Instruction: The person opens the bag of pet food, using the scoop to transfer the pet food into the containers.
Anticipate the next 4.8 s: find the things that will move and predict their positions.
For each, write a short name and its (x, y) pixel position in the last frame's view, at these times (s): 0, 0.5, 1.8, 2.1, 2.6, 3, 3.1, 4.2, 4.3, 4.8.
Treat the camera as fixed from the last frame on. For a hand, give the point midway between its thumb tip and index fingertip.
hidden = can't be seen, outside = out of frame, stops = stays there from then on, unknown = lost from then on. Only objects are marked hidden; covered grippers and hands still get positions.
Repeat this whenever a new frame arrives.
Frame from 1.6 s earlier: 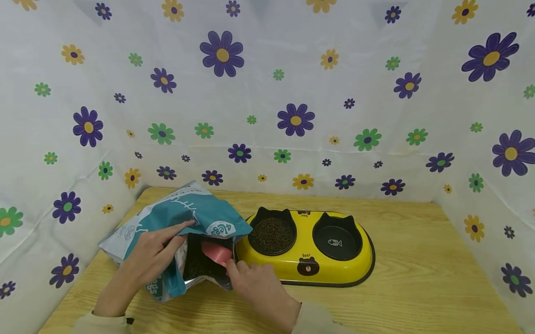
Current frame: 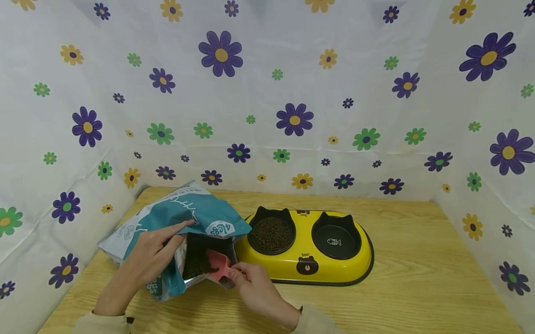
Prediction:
pink plastic scoop: (219, 266) (216, 266) (216, 262) (216, 263) (219, 265) (228, 267) (230, 267) (283, 235) (284, 233) (286, 230)
right hand: (221, 266) (218, 268) (225, 264) (225, 265) (232, 268) (241, 269) (244, 269) (286, 240) stops

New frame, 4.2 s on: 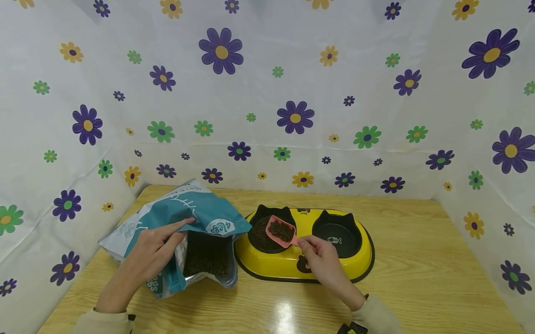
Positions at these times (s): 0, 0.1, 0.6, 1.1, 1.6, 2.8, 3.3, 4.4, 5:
pink plastic scoop: (283, 233) (284, 231) (287, 228) (287, 227) (286, 224) (286, 228) (248, 264) (217, 260) (211, 256)
right hand: (287, 238) (287, 237) (287, 234) (285, 235) (286, 236) (288, 239) (257, 267) (223, 269) (220, 265)

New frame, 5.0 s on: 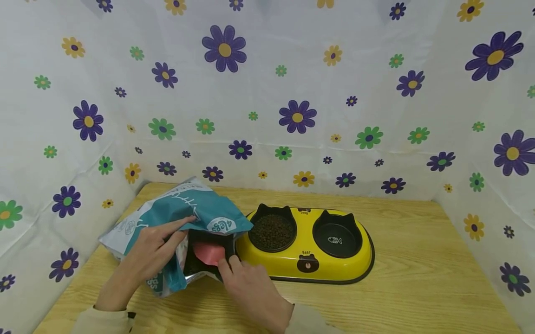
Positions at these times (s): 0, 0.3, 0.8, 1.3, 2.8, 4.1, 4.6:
pink plastic scoop: (211, 254) (215, 252) (218, 256) (222, 263) (218, 261) (240, 260) (270, 242)
right hand: (220, 264) (221, 263) (219, 269) (220, 267) (221, 259) (255, 257) (280, 246)

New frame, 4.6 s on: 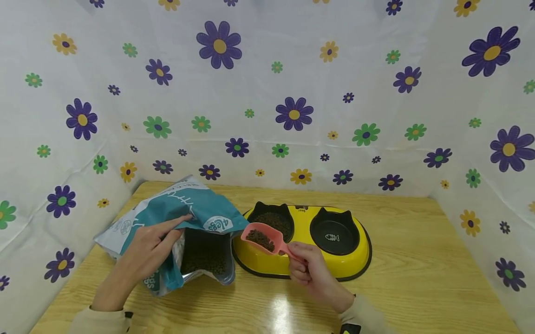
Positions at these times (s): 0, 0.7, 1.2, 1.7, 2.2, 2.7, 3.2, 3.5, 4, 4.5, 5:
pink plastic scoop: (267, 240) (292, 222) (290, 219) (288, 220) (284, 225) (262, 250) (233, 266) (222, 261) (216, 252) (218, 256) (221, 263)
right hand: (277, 243) (286, 230) (287, 230) (286, 231) (281, 236) (271, 253) (241, 269) (230, 272) (224, 263) (221, 266) (219, 263)

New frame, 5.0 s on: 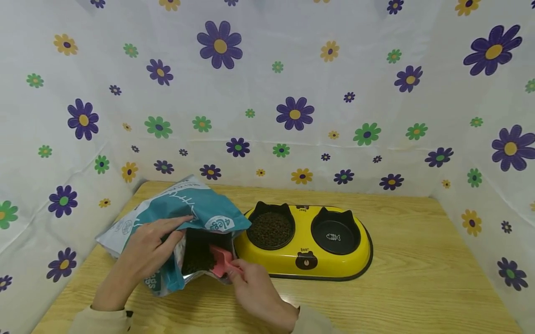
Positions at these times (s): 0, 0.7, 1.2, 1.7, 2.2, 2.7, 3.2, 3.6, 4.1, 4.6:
pink plastic scoop: (222, 263) (220, 261) (215, 261) (214, 259) (218, 257) (230, 262) (275, 252) (313, 234) (345, 227) (346, 231)
right hand: (220, 262) (220, 260) (216, 262) (219, 260) (231, 261) (246, 264) (287, 255) (321, 241) (344, 235) (344, 235)

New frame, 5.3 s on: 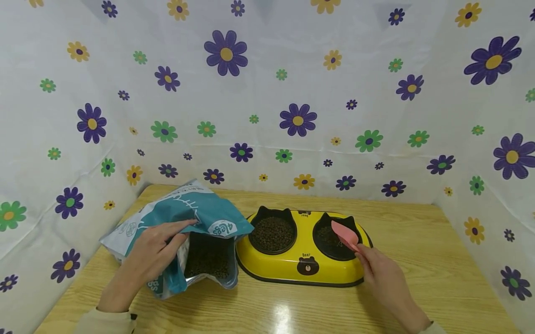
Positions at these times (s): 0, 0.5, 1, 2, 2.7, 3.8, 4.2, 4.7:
pink plastic scoop: (347, 237) (316, 251) (241, 273) (220, 252) (222, 263) (216, 266) (218, 263) (237, 262)
right hand: (342, 247) (319, 256) (249, 279) (227, 262) (221, 265) (218, 265) (228, 263) (253, 260)

